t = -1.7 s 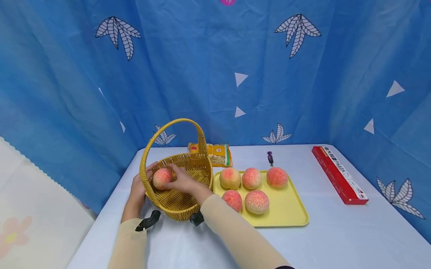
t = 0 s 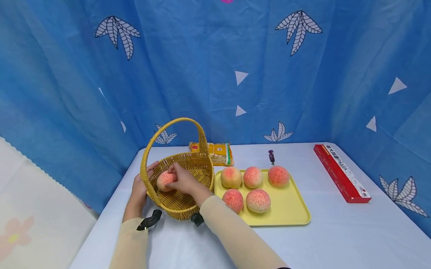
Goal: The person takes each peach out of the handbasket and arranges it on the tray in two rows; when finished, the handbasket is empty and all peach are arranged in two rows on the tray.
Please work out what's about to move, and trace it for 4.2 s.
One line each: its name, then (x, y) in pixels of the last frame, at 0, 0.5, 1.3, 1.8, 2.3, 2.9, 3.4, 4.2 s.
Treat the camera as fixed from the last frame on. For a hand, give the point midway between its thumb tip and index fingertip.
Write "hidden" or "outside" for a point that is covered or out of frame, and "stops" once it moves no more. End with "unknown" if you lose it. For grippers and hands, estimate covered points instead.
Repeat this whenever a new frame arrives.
pink and yellow peach: (166, 181) (166, 182) (167, 182) (164, 178) (169, 176) (179, 175) (192, 175) (219, 177)
right hand: (165, 180) (162, 180) (164, 183) (161, 179) (166, 176) (173, 173) (185, 174) (215, 177)

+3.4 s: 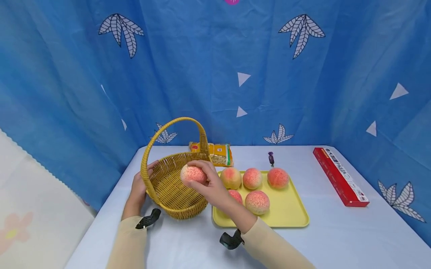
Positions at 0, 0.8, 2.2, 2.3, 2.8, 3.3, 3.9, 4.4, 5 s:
pink and yellow peach: (193, 175) (219, 177) (268, 175) (271, 177) (281, 182) (283, 188) (285, 197) stops
right hand: (185, 173) (215, 177) (267, 172) (270, 173) (281, 178) (283, 184) (283, 193) stops

